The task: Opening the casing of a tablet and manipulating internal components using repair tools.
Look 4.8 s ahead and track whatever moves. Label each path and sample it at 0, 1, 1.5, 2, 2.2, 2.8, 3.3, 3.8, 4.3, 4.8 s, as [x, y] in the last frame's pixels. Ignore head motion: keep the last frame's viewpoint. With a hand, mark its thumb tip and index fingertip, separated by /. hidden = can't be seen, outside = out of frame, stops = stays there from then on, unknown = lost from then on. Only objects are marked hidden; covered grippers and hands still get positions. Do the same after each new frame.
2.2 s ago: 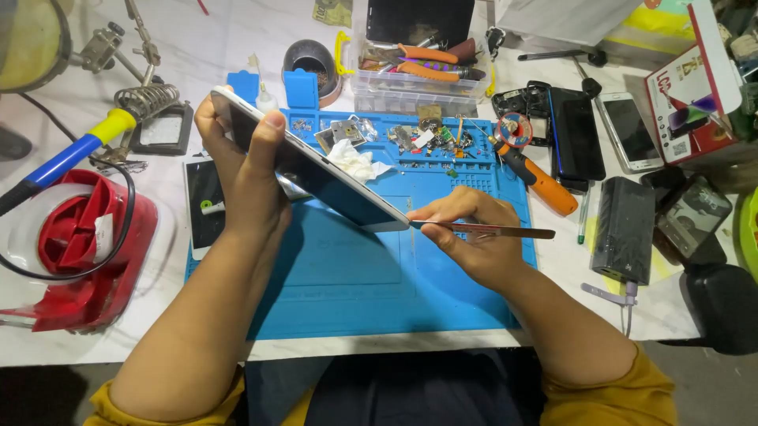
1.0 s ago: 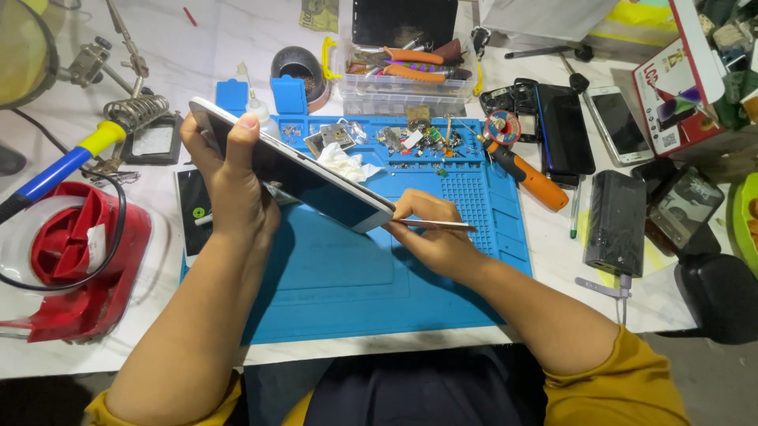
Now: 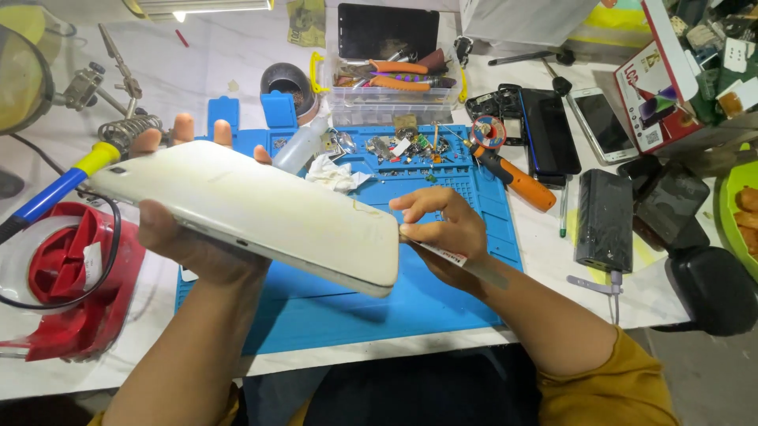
white tablet: [243, 227] [456, 183] [467, 193] [462, 193] [458, 204] [414, 291] [410, 264] [414, 244] [415, 240] [378, 202]
white tablet back cover: [249, 211] hidden hidden hidden hidden [411, 262] [414, 248] [415, 233] [416, 227] [379, 179]
flat metal pry tool with red label: [456, 259] [653, 196] [645, 213] [652, 221] [643, 242] [584, 322] [598, 301] [588, 307] [603, 234] [531, 193]
clear squeeze bottle with needle tip: [301, 147] [307, 154] [290, 163] [280, 159] stops
left hand: [157, 207]/[153, 144] [323, 172]/[307, 159] [294, 174]/[278, 151] [299, 186]/[266, 161] [300, 190]/[256, 127] [330, 339]/[350, 248] [371, 265]/[371, 267] [370, 243]/[367, 245] [375, 241]/[361, 235] [330, 212]/[300, 192]
right hand: [394, 237]/[404, 238] [558, 173]/[556, 174] [556, 189]/[554, 186] [555, 193]/[559, 188] [554, 208]/[548, 197] [493, 300]/[486, 283] [492, 270]/[480, 265] [496, 246]/[488, 243] [500, 229]/[486, 230] [460, 202]/[467, 196]

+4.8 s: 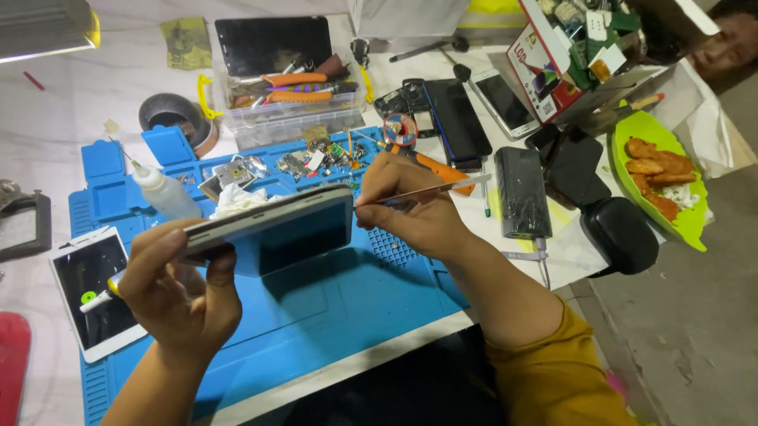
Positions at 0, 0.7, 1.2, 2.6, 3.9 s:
white tablet: [275, 231] [272, 227] [269, 220] [200, 313] [209, 316]
white tablet back cover: [270, 206] [263, 201] [258, 192] [216, 302] [210, 293]
flat metal pry tool with red label: [424, 192] [413, 188] [395, 173] [396, 228] [386, 286]
left hand: [224, 252]/[173, 241] [222, 253]/[166, 239] [222, 252]/[167, 238] [182, 348]/[184, 278] [121, 330]/[118, 290]
right hand: [358, 214]/[363, 207] [349, 208]/[361, 209] [343, 196]/[351, 198] [335, 252]/[335, 250] [325, 299]/[325, 295]

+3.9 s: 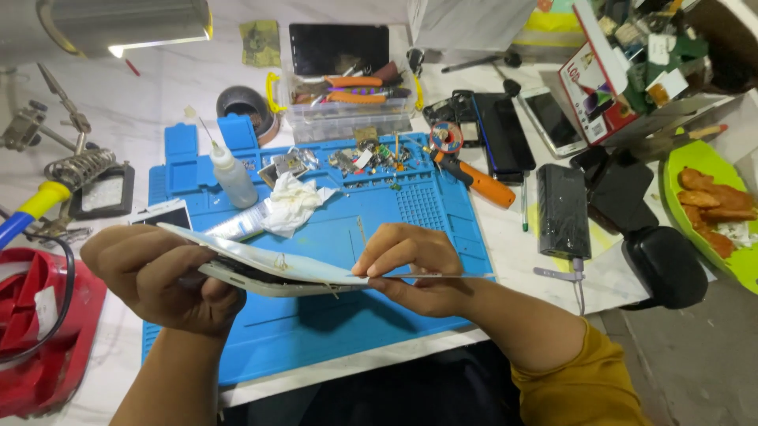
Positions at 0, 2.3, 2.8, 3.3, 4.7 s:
white tablet: [272, 282] hidden hidden [256, 298] [252, 241]
white tablet back cover: [275, 262] hidden hidden [262, 262] [243, 207]
flat metal pry tool with red label: [429, 277] [418, 277] [418, 263] [418, 285] [399, 237]
right hand: [372, 282]/[373, 277] [369, 275]/[363, 266] [366, 254]/[361, 254] [361, 277]/[362, 270] [361, 252]/[361, 253]

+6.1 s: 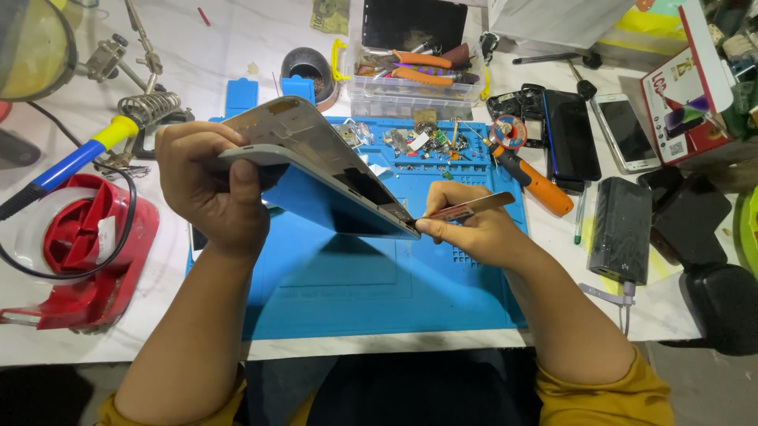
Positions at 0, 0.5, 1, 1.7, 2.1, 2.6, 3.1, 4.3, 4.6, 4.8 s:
white tablet: [322, 196] [318, 192] [315, 204] [407, 230] [405, 224] [408, 222] [418, 219] [421, 233] [423, 236] [421, 242]
white tablet back cover: [317, 151] [309, 145] [311, 163] [396, 195] [402, 198] [401, 194] [405, 196] [404, 203] [397, 175] [397, 175]
flat metal pry tool with red label: [467, 209] [455, 206] [449, 218] [541, 208] [562, 226] [570, 232] [559, 232] [523, 240] [505, 244] [509, 239]
left hand: [241, 166]/[235, 154] [220, 160]/[225, 152] [222, 177]/[220, 160] [382, 217]/[347, 198] [376, 216]/[325, 207] [377, 215]/[330, 204] [379, 211]/[337, 199] [417, 231]/[397, 221] [419, 231]/[394, 229] [415, 232]/[388, 240]
right hand: [418, 222]/[429, 232] [409, 215]/[419, 220] [401, 224]/[403, 228] [481, 227]/[482, 222] [512, 230]/[511, 227] [521, 228]/[531, 221] [510, 229]/[513, 225] [488, 230]/[496, 230] [475, 232]/[480, 234] [475, 226]/[478, 225]

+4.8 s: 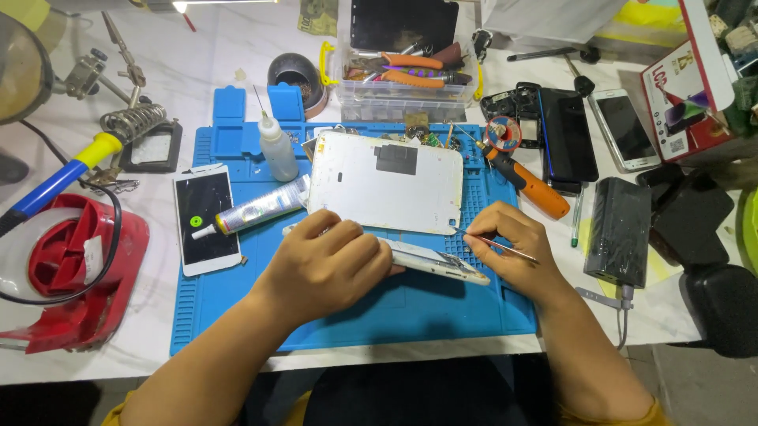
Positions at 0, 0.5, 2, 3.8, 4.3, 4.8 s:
white tablet: [405, 257] [372, 286] [381, 279] stops
flat metal pry tool with red label: [500, 246] hidden [415, 241] [466, 194] stops
left hand: [397, 249]/[371, 256] [370, 344]/[416, 331] [361, 248]/[361, 234] [355, 241]/[339, 233] [352, 242]/[336, 233] [385, 231]/[378, 172]
right hand: [464, 234]/[468, 233] [610, 120]/outside [431, 237]/[426, 233] [703, 128]/[731, 125] unknown

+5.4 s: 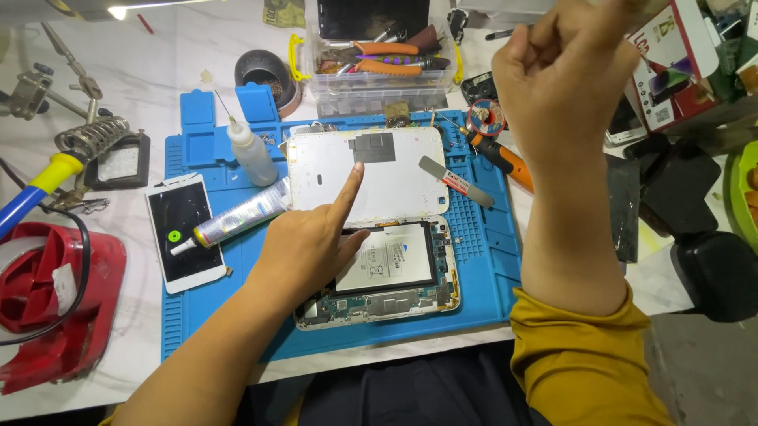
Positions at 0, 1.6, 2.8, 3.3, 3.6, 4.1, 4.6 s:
left hand: [364, 233]/[359, 170] [339, 233]/[335, 240] [352, 230]/[367, 222] [341, 215]/[355, 204] [332, 202]/[342, 191] [321, 197]/[333, 190] [322, 193]/[329, 184]
right hand: [537, 26]/outside [357, 266]/[347, 260] unknown

